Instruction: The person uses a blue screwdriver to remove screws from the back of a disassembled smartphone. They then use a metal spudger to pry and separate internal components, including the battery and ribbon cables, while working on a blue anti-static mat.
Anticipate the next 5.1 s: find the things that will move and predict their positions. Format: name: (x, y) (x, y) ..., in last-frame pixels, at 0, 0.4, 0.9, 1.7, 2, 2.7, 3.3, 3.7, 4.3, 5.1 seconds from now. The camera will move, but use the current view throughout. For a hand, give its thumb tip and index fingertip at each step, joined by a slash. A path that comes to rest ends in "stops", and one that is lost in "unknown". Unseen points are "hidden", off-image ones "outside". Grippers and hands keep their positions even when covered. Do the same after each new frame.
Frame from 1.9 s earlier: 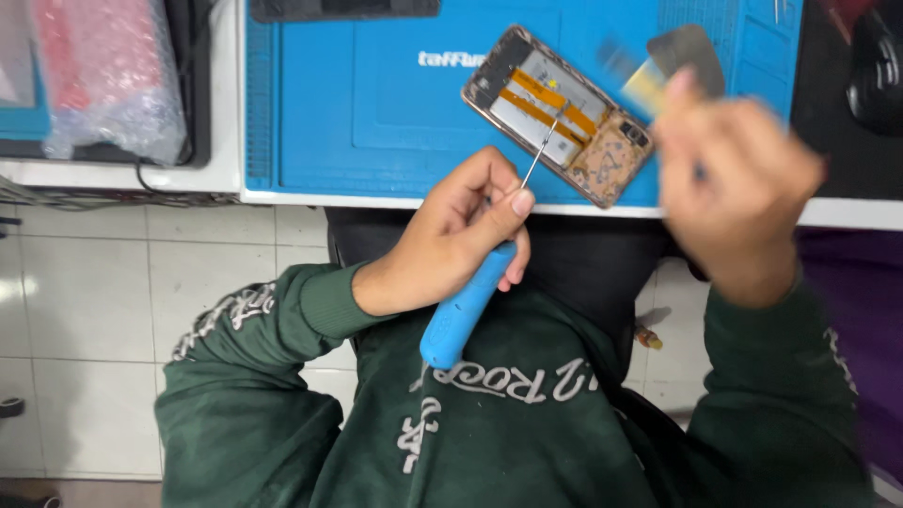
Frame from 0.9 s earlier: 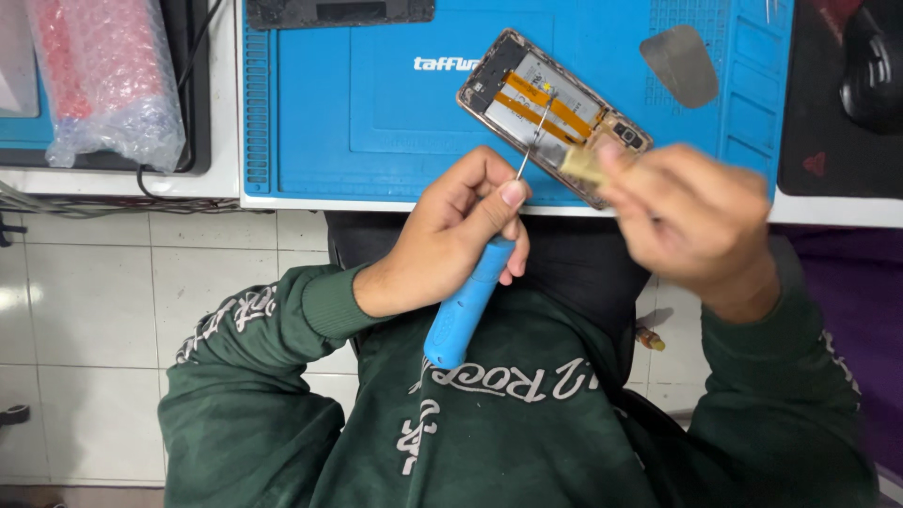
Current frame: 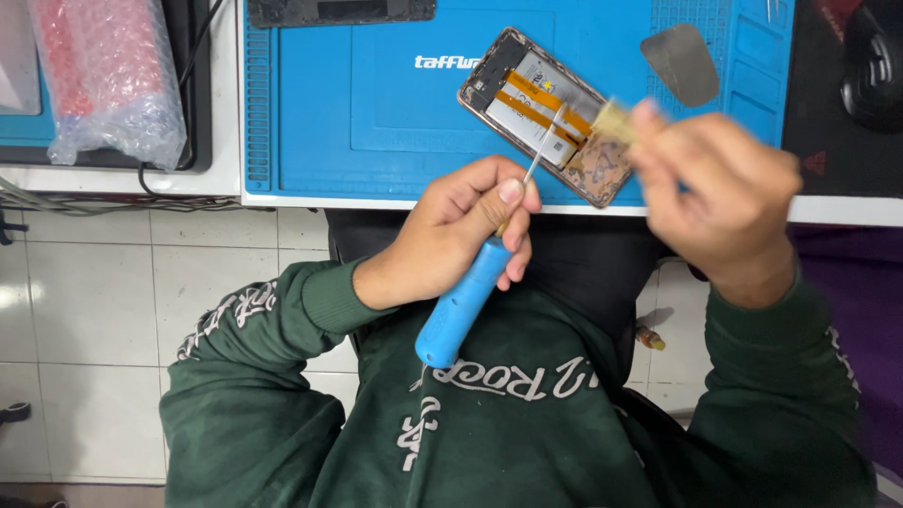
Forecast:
blue electric screwdriver tool: (467, 294) (466, 295) (466, 288) (465, 291) (463, 291) (457, 287) (516, 268) (608, 257) (614, 231) (754, 135)
yellow utility knife: (628, 131) (667, 135) (609, 171) (604, 178) (613, 164) (865, 27) (800, 96) stops
left hand: (513, 186)/(532, 209) (510, 194)/(534, 211) (515, 185)/(521, 197) (511, 183)/(534, 204) (512, 179)/(534, 203) (500, 162)/(524, 184) (517, 160)/(537, 153) (499, 188)/(501, 177) (465, 105)/(449, 108) unknown
right hand: (639, 138)/(640, 114) (673, 150)/(684, 112) (619, 184)/(623, 153) (610, 184)/(611, 152) (615, 173)/(627, 137) (849, 47)/outside (547, 328)/(568, 182) (596, 299)/(569, 228) (589, 270)/(590, 221) (712, 155)/(717, 129)

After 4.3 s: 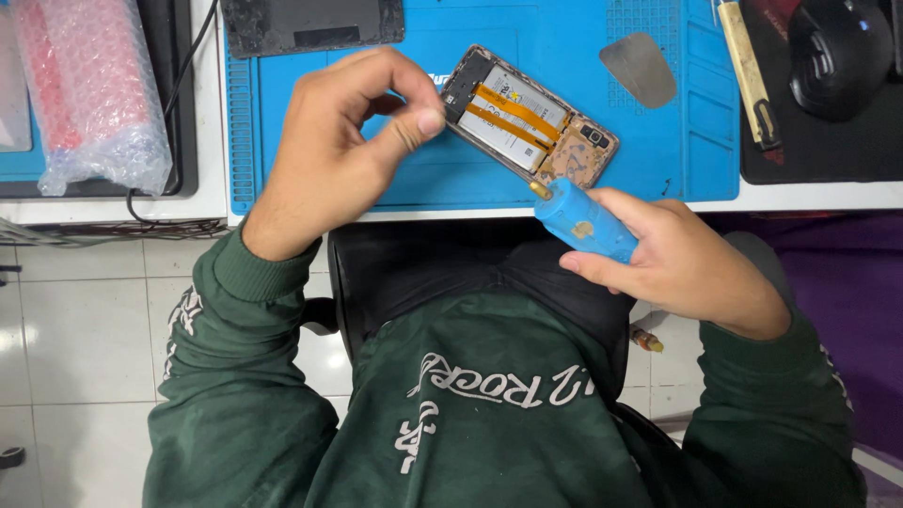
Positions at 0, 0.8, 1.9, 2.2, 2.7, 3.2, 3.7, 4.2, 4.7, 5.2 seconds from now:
blue electric screwdriver tool: (586, 226) (711, 128) (680, 149) (664, 142) (614, 278) (593, 282) (584, 272) (579, 283) (587, 283) (587, 282)
opened smartphone: (526, 123) (526, 123) (522, 171) (487, 159) (361, 178) (377, 185) (398, 193) (370, 184) stops
right hand: (568, 266)/(567, 220) (674, 148)/(677, 124) (632, 170)/(655, 115) (620, 161)/(658, 102) (620, 283)/(587, 198) (597, 291)/(573, 206) (582, 284)/(573, 198) (577, 302)/(564, 215) (585, 303)/(566, 214) (586, 303)/(570, 215)

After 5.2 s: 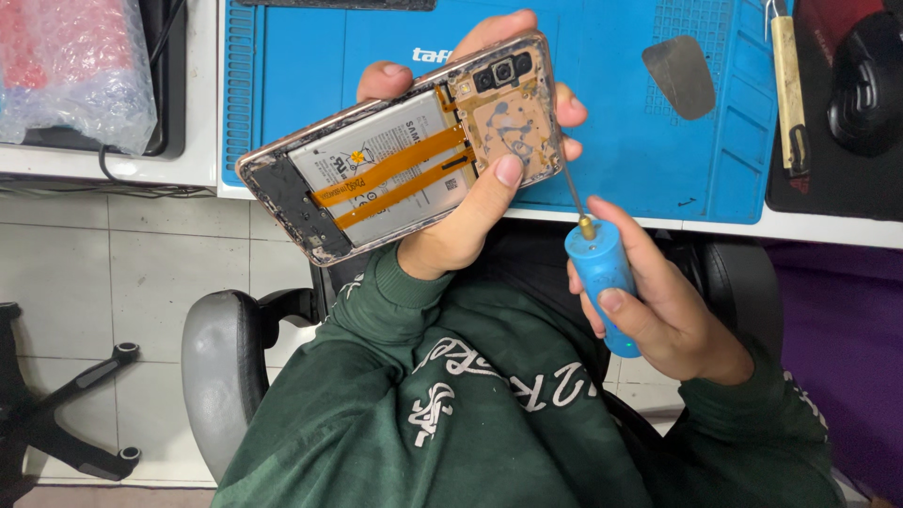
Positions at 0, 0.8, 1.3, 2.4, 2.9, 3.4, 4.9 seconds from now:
blue electric screwdriver tool: (604, 277) (617, 273) (639, 285) (610, 292) (610, 289) (611, 288) (616, 282)
opened smartphone: (405, 150) (415, 144) (439, 115) (446, 124) (448, 126) (446, 123) (465, 131)
left hand: (526, 160)/(473, 43) (527, 167)/(454, 73) (340, 100)/(490, 84) (355, 97)/(524, 89) (362, 97)/(522, 95) (366, 100)/(520, 91) (406, 101)/(538, 112)
right hand: (602, 298)/(591, 205) (618, 295)/(611, 202) (642, 307)/(625, 217) (613, 308)/(592, 228) (613, 306)/(596, 225) (611, 306)/(599, 224) (614, 303)/(608, 218)

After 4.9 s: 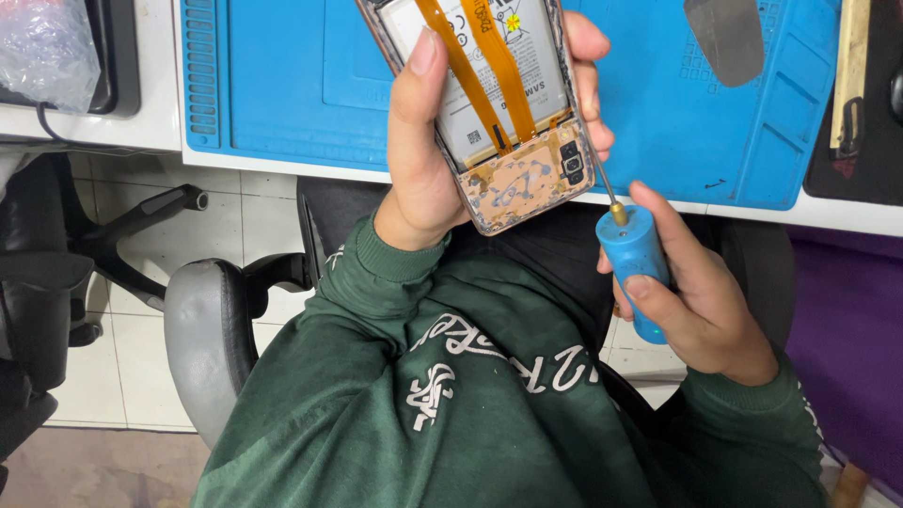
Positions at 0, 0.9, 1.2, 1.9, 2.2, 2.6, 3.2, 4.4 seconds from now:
opened smartphone: (484, 82) (495, 86) (504, 94) (474, 91) (470, 89) (488, 94) (513, 104) (505, 96)
left hand: (411, 38)/(575, 61) (437, 52)/(584, 68) (452, 66)/(591, 74) (430, 63)/(572, 71) (418, 54)/(561, 67) (449, 64)/(575, 73) (496, 84)/(595, 93) (542, 110)/(579, 77)
right hand: (633, 285)/(636, 189) (630, 278)/(638, 185) (632, 277)/(643, 181) (626, 281)/(633, 189) (631, 283)/(635, 191) (634, 280)/(641, 188) (639, 278)/(654, 183) (635, 289)/(639, 192)

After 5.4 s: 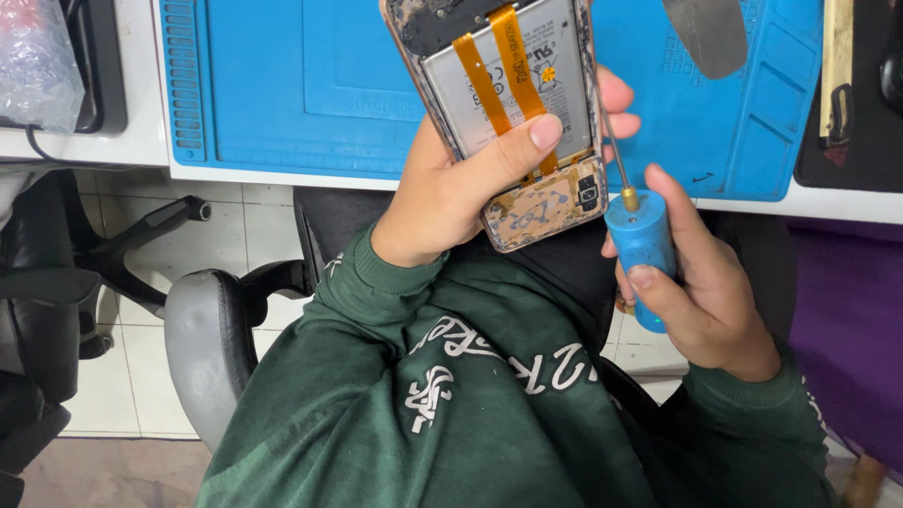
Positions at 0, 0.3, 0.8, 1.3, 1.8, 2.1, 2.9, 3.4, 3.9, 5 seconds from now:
blue electric screwdriver tool: (642, 250) (644, 250) (654, 245) (660, 243) (636, 257) (635, 259) (640, 255) (647, 249) (647, 250) (640, 254)
opened smartphone: (505, 102) (512, 105) (540, 107) (540, 111) (497, 98) (487, 93) (503, 100) (518, 102) stops
left hand: (545, 122)/(579, 78) (557, 131)/(590, 82) (567, 142)/(595, 68) (560, 146)/(590, 78) (534, 119)/(555, 56) (522, 108)/(544, 47) (539, 124)/(561, 54) (555, 128)/(580, 59) (557, 129)/(585, 64) (534, 101)/outside
right hand: (636, 270)/(654, 170) (640, 269)/(656, 169) (647, 265)/(669, 166) (652, 266)/(676, 165) (630, 279)/(643, 184) (627, 281)/(638, 187) (635, 276)/(652, 179) (641, 271)/(660, 172) (640, 271)/(660, 173) (630, 273)/(647, 180)

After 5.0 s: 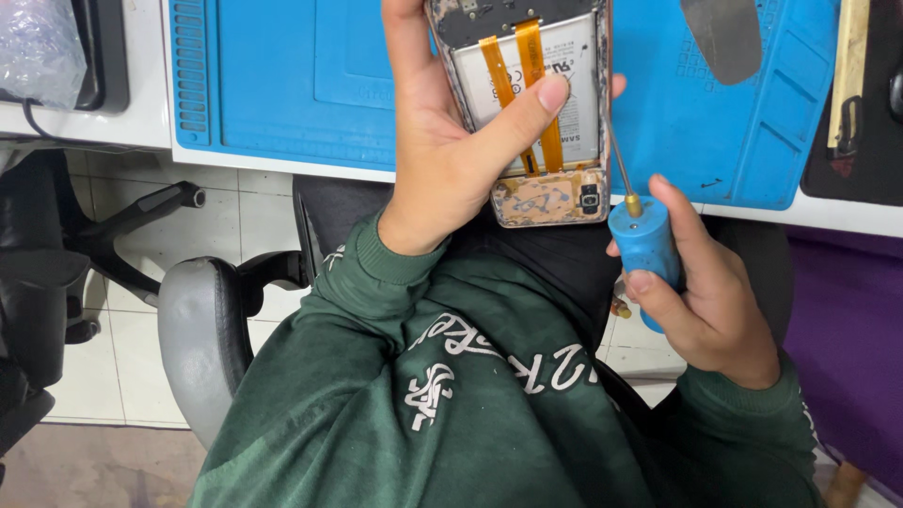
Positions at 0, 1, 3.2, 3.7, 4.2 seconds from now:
blue electric screwdriver tool: (646, 254) (648, 252) (675, 35) (682, 49) (696, 52)
opened smartphone: (531, 93) (533, 86) (518, 41) (523, 61) (524, 69)
left hand: (553, 94)/outside (594, 118)/outside (502, 13)/outside (478, 21)/outside (460, 10)/outside
right hand: (636, 273)/(656, 181) (636, 270)/(666, 177) (626, 40)/outside (630, 41)/outside (644, 46)/outside

